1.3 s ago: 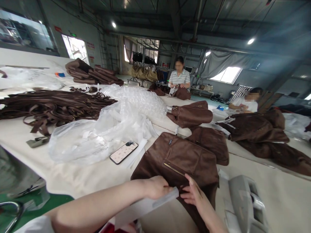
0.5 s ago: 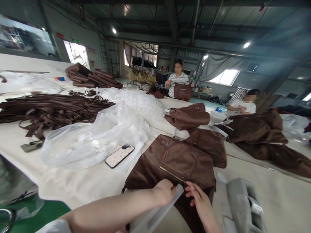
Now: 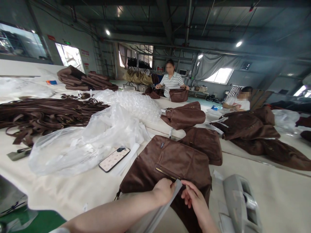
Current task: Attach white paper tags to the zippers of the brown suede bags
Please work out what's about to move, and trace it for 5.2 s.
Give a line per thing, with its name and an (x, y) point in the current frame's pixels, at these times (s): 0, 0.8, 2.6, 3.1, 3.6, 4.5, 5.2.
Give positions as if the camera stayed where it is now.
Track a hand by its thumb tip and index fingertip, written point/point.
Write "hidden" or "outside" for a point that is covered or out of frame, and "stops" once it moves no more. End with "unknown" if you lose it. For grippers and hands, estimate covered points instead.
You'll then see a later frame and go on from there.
long white paper strip: (163, 206) hidden (153, 204) (150, 203) (148, 210) (155, 207) (159, 210)
left hand: (177, 183)/(174, 194) (175, 181)/(176, 186) (173, 184)/(174, 191) (179, 186)/(175, 194) (179, 188)/(175, 196) (177, 182)/(172, 191) (178, 187)/(176, 199)
right hand: (187, 184)/(182, 183) (178, 183)/(179, 188) outside unknown

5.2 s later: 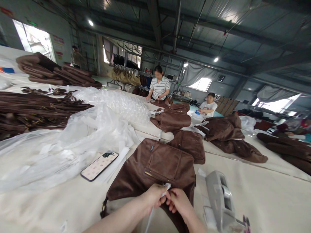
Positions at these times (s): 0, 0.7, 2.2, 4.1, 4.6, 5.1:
brown suede bag: (159, 168) (159, 168) (158, 171) (216, 159) (238, 117) (220, 125)
long white paper strip: (152, 214) (168, 190) (166, 216) (176, 151) (214, 110) hidden
left hand: (170, 188)/(168, 199) (162, 195)/(164, 196) (128, 158)/(129, 168) (121, 167)/(117, 179) unknown
right hand: (166, 191)/(167, 199) (167, 192)/(169, 201) (169, 190)/(167, 194) (240, 132)/(230, 132) (289, 90)/(261, 99) (191, 147)/(195, 151)

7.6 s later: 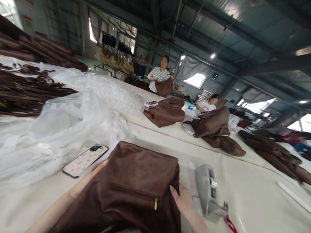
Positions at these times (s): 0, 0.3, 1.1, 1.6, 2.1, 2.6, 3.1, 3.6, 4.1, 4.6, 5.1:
brown suede bag: (134, 191) (137, 188) (145, 189) stops
small white paper tag: hidden (196, 201) (160, 190) (158, 202) (156, 208) (154, 205) (153, 204) (153, 203) (154, 201) (154, 203) (154, 200)
left hand: (110, 158)/(120, 164) (116, 160)/(119, 161) (145, 187)/(146, 195) (158, 193)/(158, 199) (158, 211)/(158, 208) (153, 209)/(154, 209) (151, 207)/(152, 211) (151, 208)/(154, 210) (154, 201)/(154, 211) (156, 201)/(156, 208) (155, 202)/(154, 211)
right hand: (170, 187)/(170, 187) (198, 205)/(196, 202) (169, 198)/(163, 192) (166, 204)/(166, 200) (165, 210)/(162, 212) (162, 205)/(159, 210) (159, 208)/(156, 213) (157, 208)/(156, 219) (156, 211)/(154, 215) (158, 208)/(155, 218) (159, 201)/(155, 207)

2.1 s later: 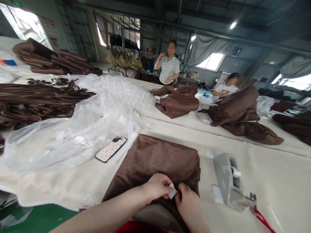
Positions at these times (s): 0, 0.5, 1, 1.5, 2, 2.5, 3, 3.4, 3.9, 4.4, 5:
small white paper tag: (172, 191) (171, 188) (169, 187) (169, 186) stops
left hand: (174, 193)/(174, 191) (170, 191)/(171, 192) (167, 189)/(168, 193) (167, 190)/(171, 192) (170, 185)/(170, 193) (172, 185)/(172, 191) (171, 185)/(171, 193) (169, 185)/(170, 191) (167, 191)/(172, 183) (168, 182)/(171, 188) (169, 187)/(170, 190)
right hand: (181, 193)/(179, 195) (178, 189)/(176, 193) (175, 191)/(173, 195) (173, 191)/(174, 200) (173, 194)/(171, 196) (175, 191)/(172, 199) (174, 185)/(171, 190) (175, 185)/(172, 194) (173, 184)/(172, 193) (171, 185)/(170, 193) (258, 199)/(255, 198)

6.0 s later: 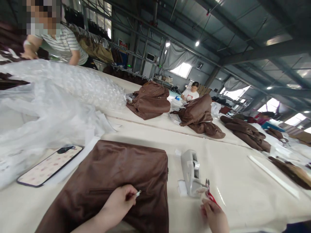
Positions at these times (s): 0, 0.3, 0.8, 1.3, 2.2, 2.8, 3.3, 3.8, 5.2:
small white paper tag: (138, 194) (138, 195) (136, 197) (135, 204) (136, 202) (138, 201) (139, 200) (140, 200) hidden
left hand: (135, 196)/(136, 202) (131, 199)/(136, 195) (129, 202)/(136, 193) (134, 202)/(137, 207) (132, 203)/(131, 204) (132, 212)/(136, 214) (135, 187)/(137, 192) (140, 192)/(139, 191) (142, 189)/(146, 180)

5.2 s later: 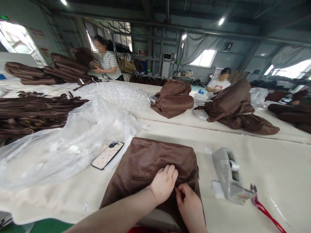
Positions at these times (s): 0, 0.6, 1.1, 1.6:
left hand: (173, 181)/(176, 173) (157, 190)/(160, 153) stops
right hand: (178, 190)/(178, 194) (172, 188)/(166, 185) (174, 188)/(167, 185) (180, 187)/(174, 189)

